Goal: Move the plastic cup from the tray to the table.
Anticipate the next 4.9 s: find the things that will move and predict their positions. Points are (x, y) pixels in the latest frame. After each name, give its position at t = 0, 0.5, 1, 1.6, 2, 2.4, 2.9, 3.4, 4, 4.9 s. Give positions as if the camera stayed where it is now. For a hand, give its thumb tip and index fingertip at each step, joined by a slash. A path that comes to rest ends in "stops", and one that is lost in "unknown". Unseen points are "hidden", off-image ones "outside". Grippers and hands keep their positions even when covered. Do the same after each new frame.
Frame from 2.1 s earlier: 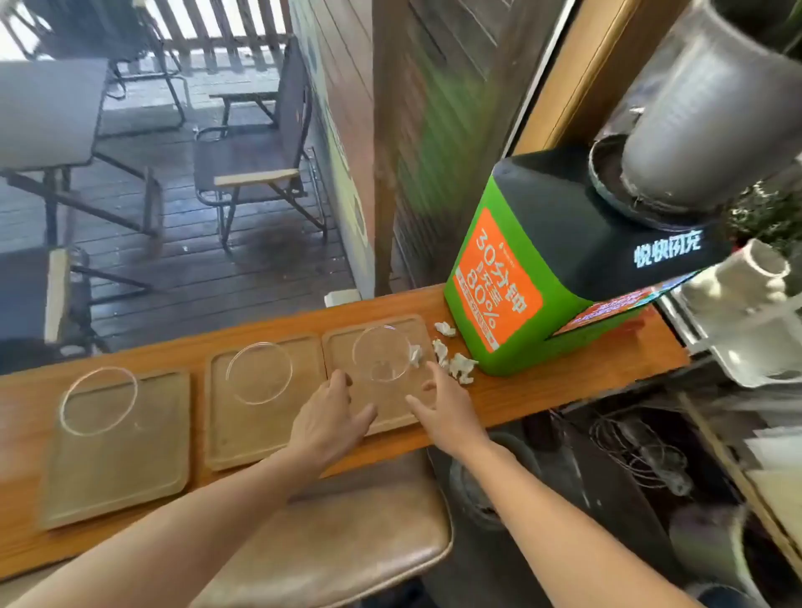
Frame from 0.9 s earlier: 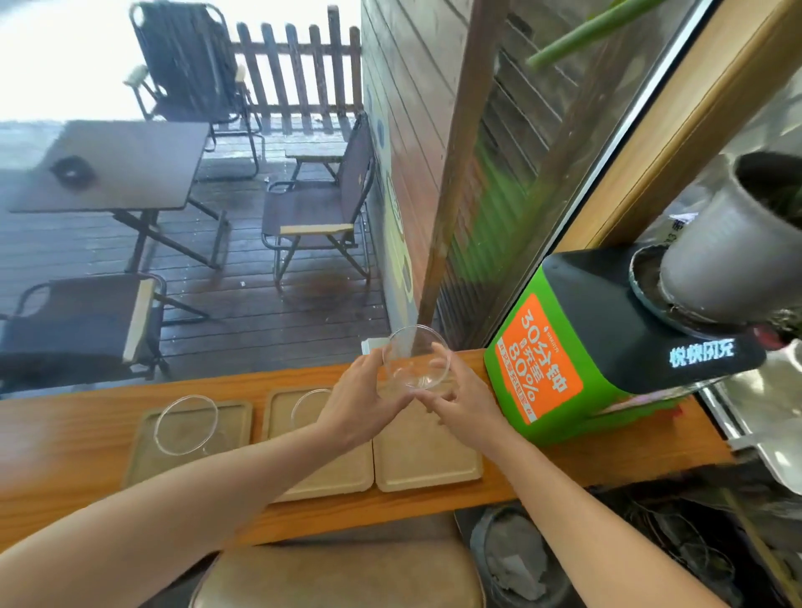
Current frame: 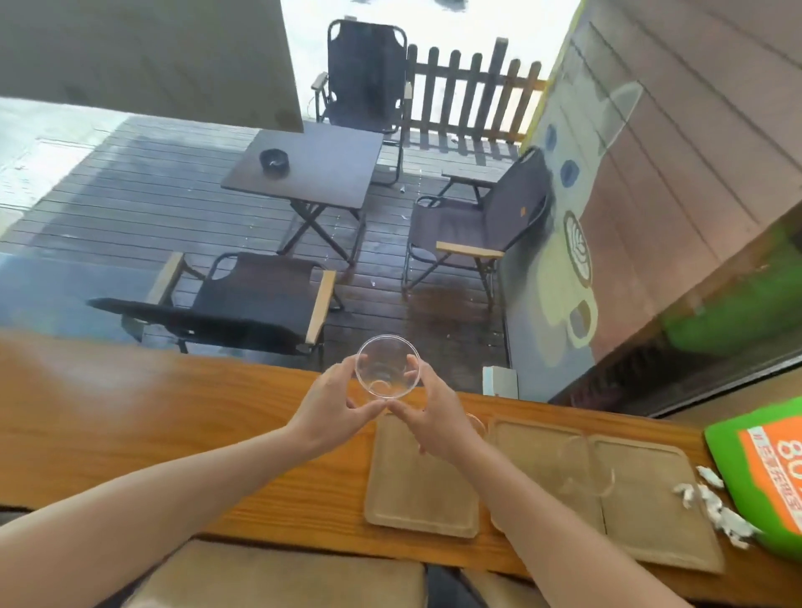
clear plastic cup: (387, 369) (332, 371) (326, 375) stops
clear plastic cup: (469, 430) (469, 430) (469, 430) (469, 430) (469, 430) (458, 440) (370, 429) (280, 412) (250, 374) (254, 367)
left hand: (388, 398)/(370, 355) (331, 397)/(321, 357) (322, 402)/(317, 365) (376, 459)/(371, 442) (435, 466)/(423, 429) (453, 465)/(448, 412) (365, 456)/(357, 408) (273, 438)/(261, 393) (242, 398)/(234, 363) (246, 399)/(231, 371)
right hand: (383, 397)/(401, 352) (327, 394)/(348, 367) (324, 398)/(346, 367) (403, 488)/(413, 484) (467, 484)/(490, 459) (456, 466)/(477, 430) (365, 457)/(384, 415) (276, 438)/(296, 403) (245, 393)/(263, 372) (254, 395)/(276, 377)

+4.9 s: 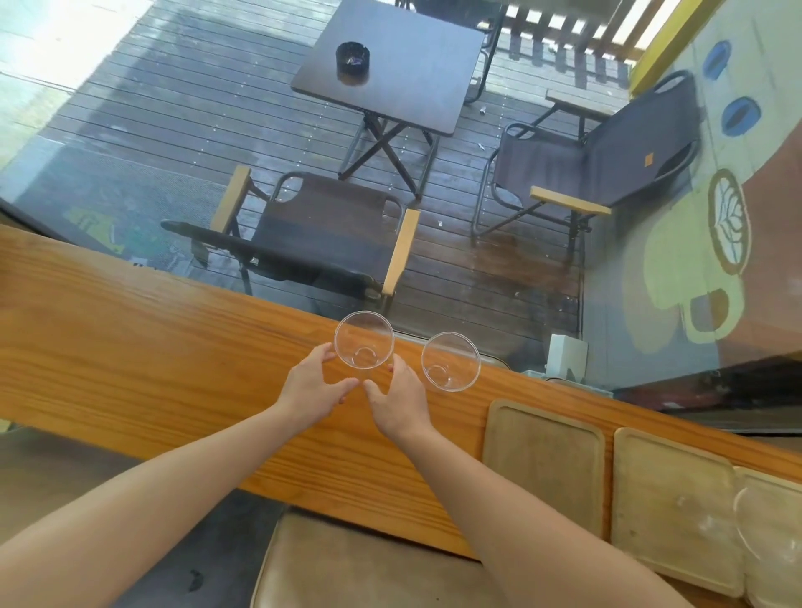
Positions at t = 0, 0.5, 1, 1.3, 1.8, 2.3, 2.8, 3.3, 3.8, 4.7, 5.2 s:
clear plastic cup: (762, 524) (762, 524) (762, 524) (762, 524) (759, 524) (775, 516) (681, 503) (428, 482) (285, 404) (294, 326) (291, 324)
left hand: (355, 378)/(334, 339) (436, 444)/(431, 417) (640, 532)/(631, 502) (713, 564)/(702, 528) (712, 544)/(713, 485) (736, 535)/(733, 482) (647, 527)/(644, 483) (416, 515)/(406, 470) (276, 437)/(272, 391) (285, 353)/(282, 317) (280, 357)/(278, 324)
right hand: (367, 377)/(386, 354) (451, 442)/(456, 425) (675, 554)/(671, 533) (744, 587)/(740, 567) (730, 551)/(753, 504) (747, 539)/(749, 497) (643, 530)/(662, 483) (414, 520)/(437, 458) (281, 440)/(303, 407) (279, 362)/(319, 333) (287, 368)/(329, 340)

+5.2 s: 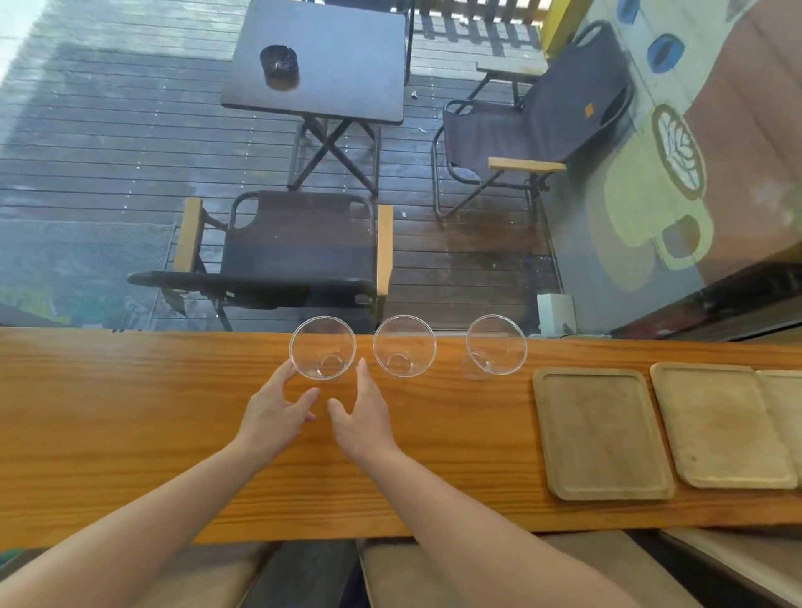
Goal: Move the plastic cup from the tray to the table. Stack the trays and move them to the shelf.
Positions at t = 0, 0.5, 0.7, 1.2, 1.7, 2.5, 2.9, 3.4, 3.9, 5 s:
square wooden tray: (600, 432) (600, 432) (600, 432) (600, 432) (596, 432) (712, 431) (723, 435) (685, 424) (686, 425) (655, 435)
left hand: (317, 388)/(303, 354) (412, 446)/(410, 439) (489, 445)/(482, 435) (573, 430)/(549, 416) (566, 432)/(547, 436) (687, 412)/(679, 405) (700, 429)/(717, 429) (669, 416)/(662, 415) (675, 416)/(677, 422) outside
right hand: (330, 397)/(363, 356) (479, 450)/(475, 450) (593, 464)/(585, 462) (678, 453)/(680, 428) (644, 435)/(660, 420) outside/(790, 428) outside/(793, 418) (789, 420)/(773, 404) (794, 423)/(780, 407) outside

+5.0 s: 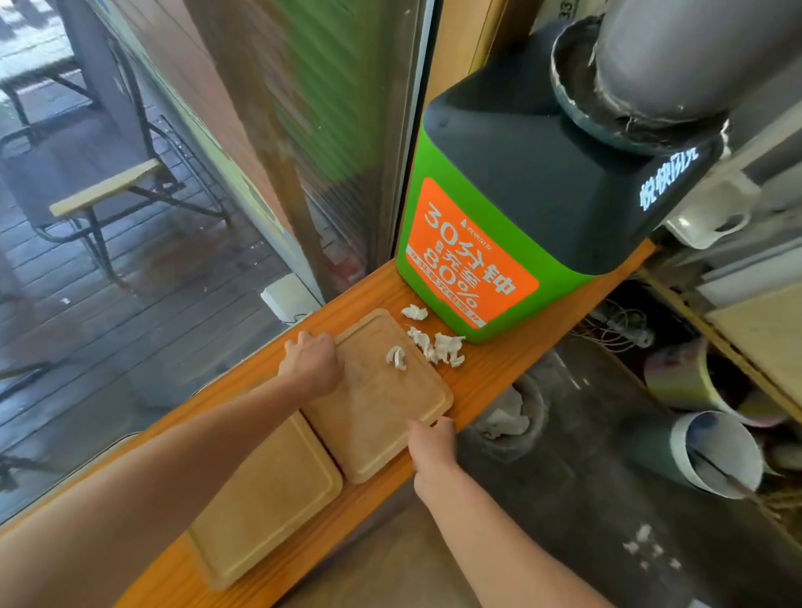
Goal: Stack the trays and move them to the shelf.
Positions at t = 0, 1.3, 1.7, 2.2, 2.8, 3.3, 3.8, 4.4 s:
square wooden tray: (372, 395) (298, 436) (268, 484) (257, 472) (251, 468) (252, 471) (258, 471) (266, 465)
left hand: (337, 352)/(329, 358) (230, 393)/(230, 375) (196, 549)/(190, 534) (188, 529)/(186, 529) (177, 536)/(188, 538) (186, 527)/(182, 520) (195, 500)/(199, 498) (199, 493)/(196, 493)
right hand: (412, 426)/(425, 421) (373, 431)/(359, 438) (311, 417)/(323, 398) (290, 406)/(304, 385) (289, 402)/(300, 384) (278, 410)/(301, 389) (286, 426)/(308, 418) (299, 425)/(318, 412)

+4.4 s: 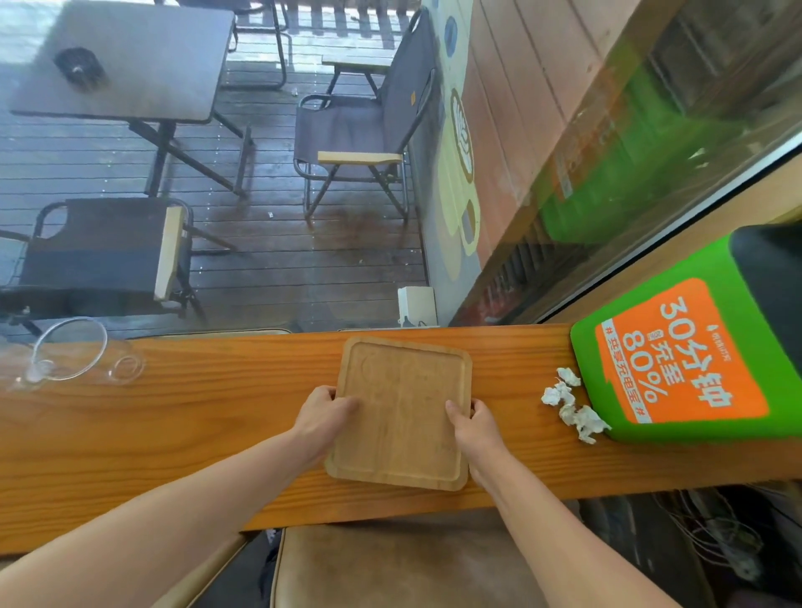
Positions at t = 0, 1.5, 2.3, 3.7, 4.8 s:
square wooden tray: (401, 412) outside outside outside outside
left hand: (359, 397)/(347, 397) outside outside outside outside
right hand: (448, 399)/(457, 401) outside outside outside outside

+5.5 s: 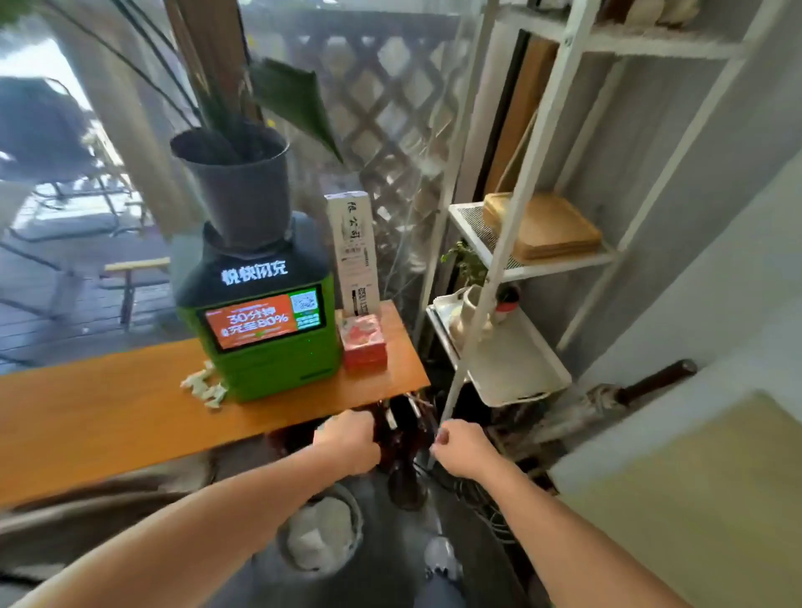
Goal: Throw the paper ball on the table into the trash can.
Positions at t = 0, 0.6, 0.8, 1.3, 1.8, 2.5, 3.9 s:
left hand: (374, 447)/(366, 439) (169, 480)/(166, 478) (150, 456)/(147, 456) (131, 400)/(139, 392) (179, 385)/(187, 371) (182, 392)/(181, 396) (171, 400)/(182, 393)
right hand: (434, 447)/(439, 453) (248, 466)/(255, 466) (214, 444)/(221, 440) (175, 415)/(195, 406) (187, 409)/(203, 394) (193, 418)/(195, 414) (191, 410)/(197, 417)

